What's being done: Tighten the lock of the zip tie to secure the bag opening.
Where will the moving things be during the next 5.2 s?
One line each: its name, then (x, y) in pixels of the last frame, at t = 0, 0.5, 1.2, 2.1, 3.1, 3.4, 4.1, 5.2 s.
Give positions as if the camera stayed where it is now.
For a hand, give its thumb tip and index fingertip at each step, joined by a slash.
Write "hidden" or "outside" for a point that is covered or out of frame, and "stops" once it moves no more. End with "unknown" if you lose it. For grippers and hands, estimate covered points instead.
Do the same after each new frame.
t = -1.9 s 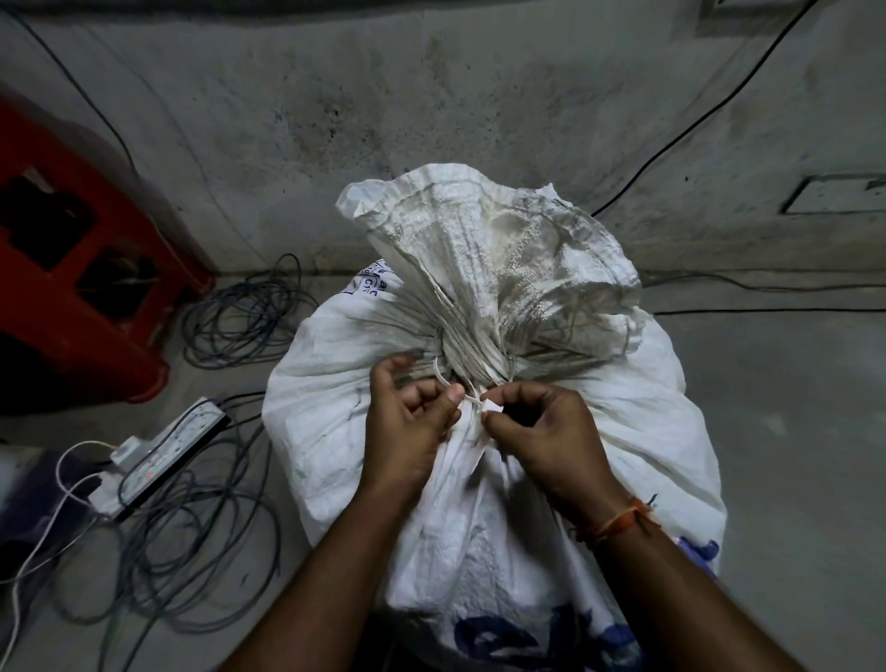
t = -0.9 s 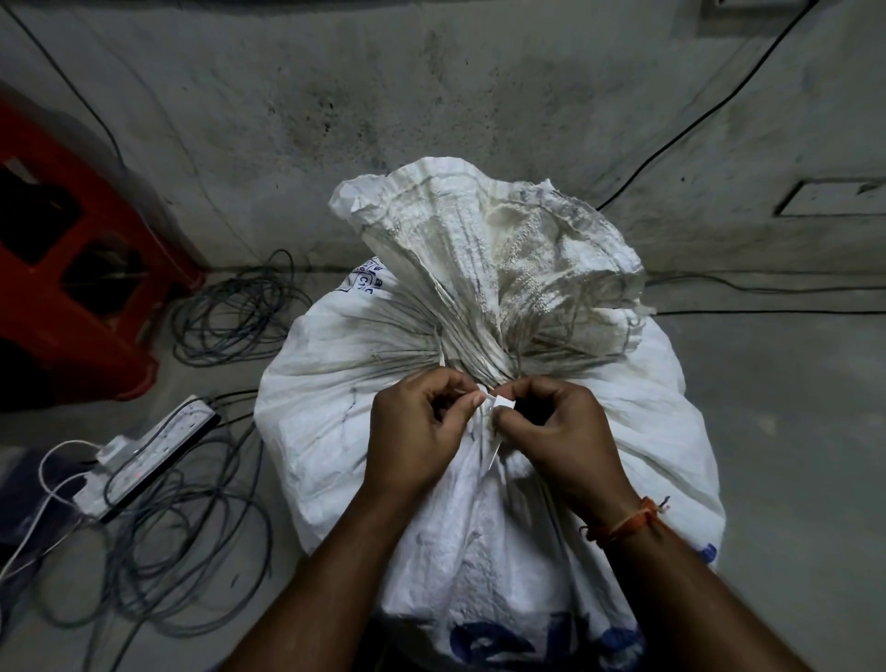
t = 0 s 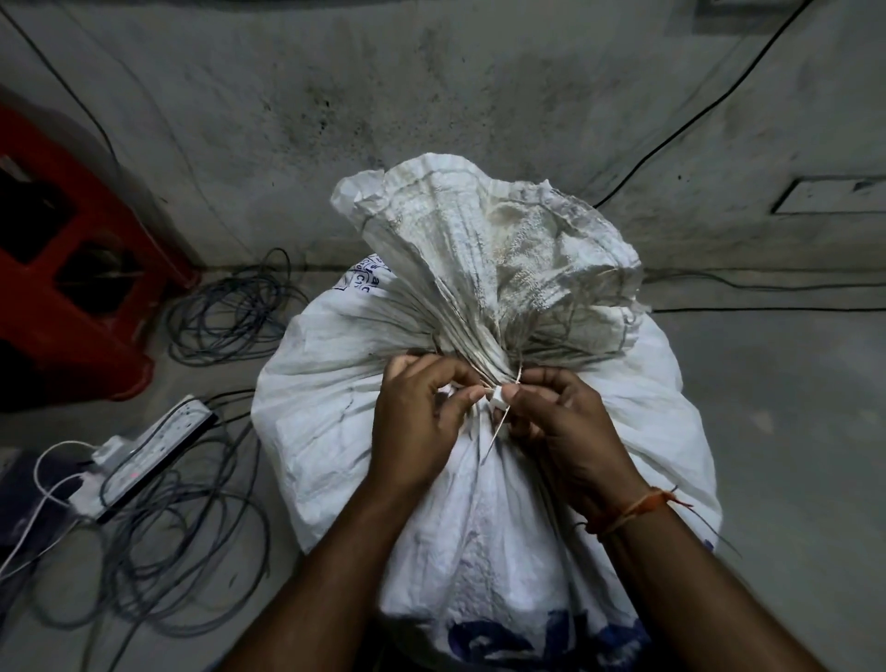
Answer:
white zip tie with tag: (497, 396) (496, 391) (498, 389) (503, 387) (507, 394) (527, 394) (511, 391) (519, 390)
left hand: (477, 387)/(477, 389) (475, 388)/(479, 387) (472, 386)/(483, 382) (476, 384)/(487, 380) (459, 388)/(467, 386) (451, 378)/(458, 377) (466, 388)/(472, 385) (469, 385)/(475, 382)
right hand: (504, 388)/(520, 374) (501, 388)/(511, 373) (491, 400)/(515, 369) (507, 401)/(502, 375) (506, 395)/(515, 371) (515, 392)/(525, 368) (503, 409)/(504, 348) (514, 405)/(507, 366)

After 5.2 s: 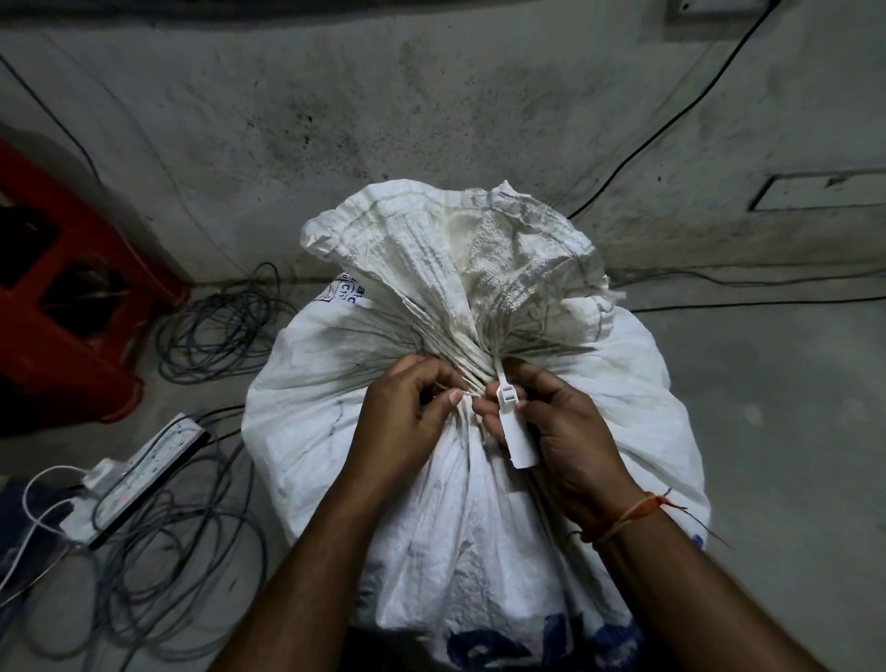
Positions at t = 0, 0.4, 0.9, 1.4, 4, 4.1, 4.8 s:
white zip tie with tag: (507, 396) (497, 398) (531, 388) (529, 399) hidden hidden (443, 388)
left hand: (457, 393)/(463, 391) (452, 390)/(458, 388) (438, 385)/(442, 382) (521, 334)/(430, 320) (492, 331)/(423, 364) (457, 379)/(427, 382) (450, 401)/(464, 416)
right hand: (502, 411)/(494, 373) (488, 406)/(501, 369) (522, 374)/(513, 369) (510, 375)/(498, 362) unknown

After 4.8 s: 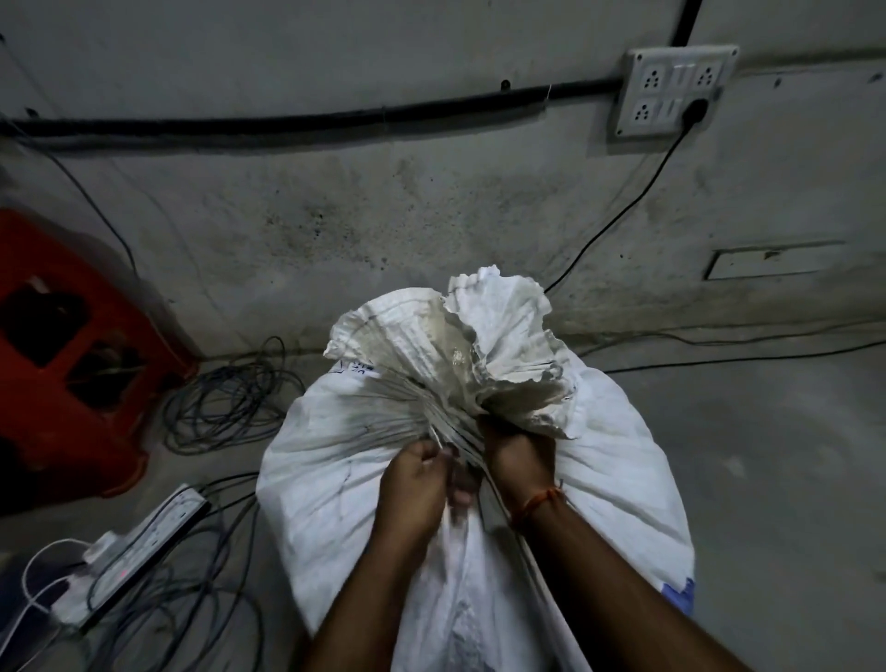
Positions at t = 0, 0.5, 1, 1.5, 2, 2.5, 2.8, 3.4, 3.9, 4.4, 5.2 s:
white zip tie with tag: (438, 441) (491, 473) (503, 421) (502, 419) (510, 417) (492, 420) (486, 419) (483, 420) (479, 425) (476, 428) (469, 437)
left hand: (444, 450)/(456, 463) (414, 425)/(419, 419) (459, 394)/(458, 374) (458, 403)/(445, 378) (461, 449)/(460, 439) (444, 416)/(445, 417) (455, 417)/(456, 422) (450, 426)/(450, 428) (457, 429)/(462, 426) (455, 422)/(459, 426) (477, 439)/(463, 428)
right hand: (491, 412)/(479, 420) (495, 461)/(480, 462) (506, 416)/(490, 388) (509, 412)/(490, 398) (515, 410)/(496, 390) (497, 413)/(476, 400) (489, 415)/(472, 391) (488, 423)/(473, 394) (468, 435)/(466, 397) (483, 433)/(468, 412) (482, 443)/(482, 444)

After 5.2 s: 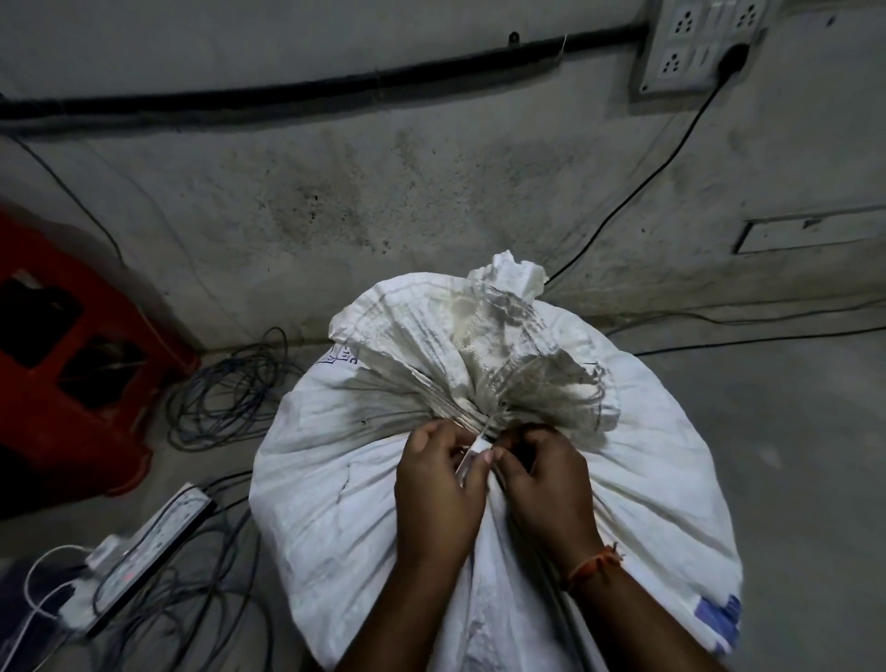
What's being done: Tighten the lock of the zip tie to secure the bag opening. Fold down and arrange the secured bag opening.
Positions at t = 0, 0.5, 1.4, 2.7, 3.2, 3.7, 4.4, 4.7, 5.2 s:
white woven sack: (490, 485) (490, 485) (490, 485) (490, 485) (490, 485) (490, 485) (483, 453) (476, 465) (479, 466)
white zip tie with tag: (480, 446) (484, 443) (463, 429) (444, 433) (453, 434) (475, 435) stops
left hand: (490, 450)/(474, 437) (465, 445)/(466, 453) (446, 427)/(448, 436) (450, 425)/(450, 435) (454, 430)/(451, 438) (447, 417)/(434, 408) (497, 294)/(489, 278) (480, 325)/(457, 279) (472, 309)/(477, 294)
right hand: (496, 452)/(495, 454) (515, 451)/(515, 447) (533, 489)/(515, 473) (459, 448)/(476, 443) (461, 447)/(490, 445) (478, 426)/(493, 426) (470, 276)/(492, 251) (449, 286)/(448, 256) (432, 399)/(454, 351)

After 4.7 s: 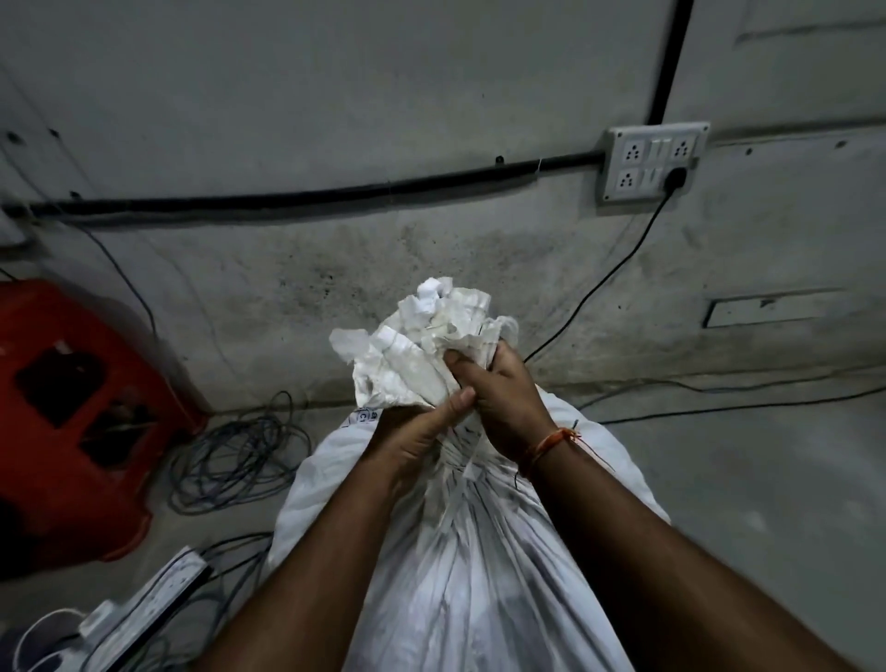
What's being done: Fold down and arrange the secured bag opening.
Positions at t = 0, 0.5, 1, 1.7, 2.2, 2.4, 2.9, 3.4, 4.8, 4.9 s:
white woven sack: (468, 506) (471, 510) (472, 508) (465, 493) (456, 496) (455, 499) (473, 521) (459, 535) (468, 539) (467, 534)
left hand: (471, 393)/(454, 356) (465, 380)/(470, 367) (457, 368)/(462, 380) (466, 377)/(480, 369) (470, 385)/(431, 338) (477, 388)/(415, 305) (452, 341)/(477, 382) (490, 442)/(437, 375) (469, 411)/(462, 410) (468, 407)/(456, 409)
right hand: (448, 362)/(446, 338) (433, 455)/(451, 414) (429, 448)/(444, 406) (476, 429)/(502, 369) (483, 336)/(481, 317) (464, 360)/(451, 354) (453, 394)/(446, 350) (459, 419)/(468, 426) (463, 479)/(498, 386) (456, 479)/(460, 407)

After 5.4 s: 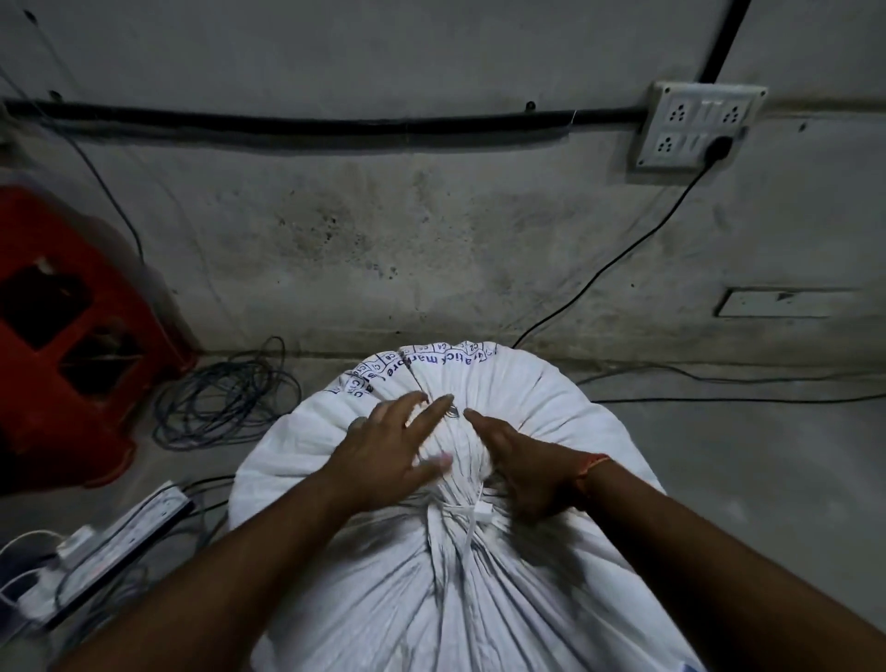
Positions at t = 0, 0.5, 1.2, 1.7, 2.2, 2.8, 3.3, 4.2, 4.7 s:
white woven sack: (457, 513) (459, 518) (494, 367) outside outside outside outside outside outside
left hand: (452, 463)/(449, 394) (420, 498)/(434, 408) (426, 309)/(438, 311) outside outside outside outside (856, 324)/(846, 326) (869, 344)/(830, 311)
right hand: (513, 509)/(473, 408) (512, 519)/(479, 421) (549, 325)/(538, 306) outside outside outside outside outside outside

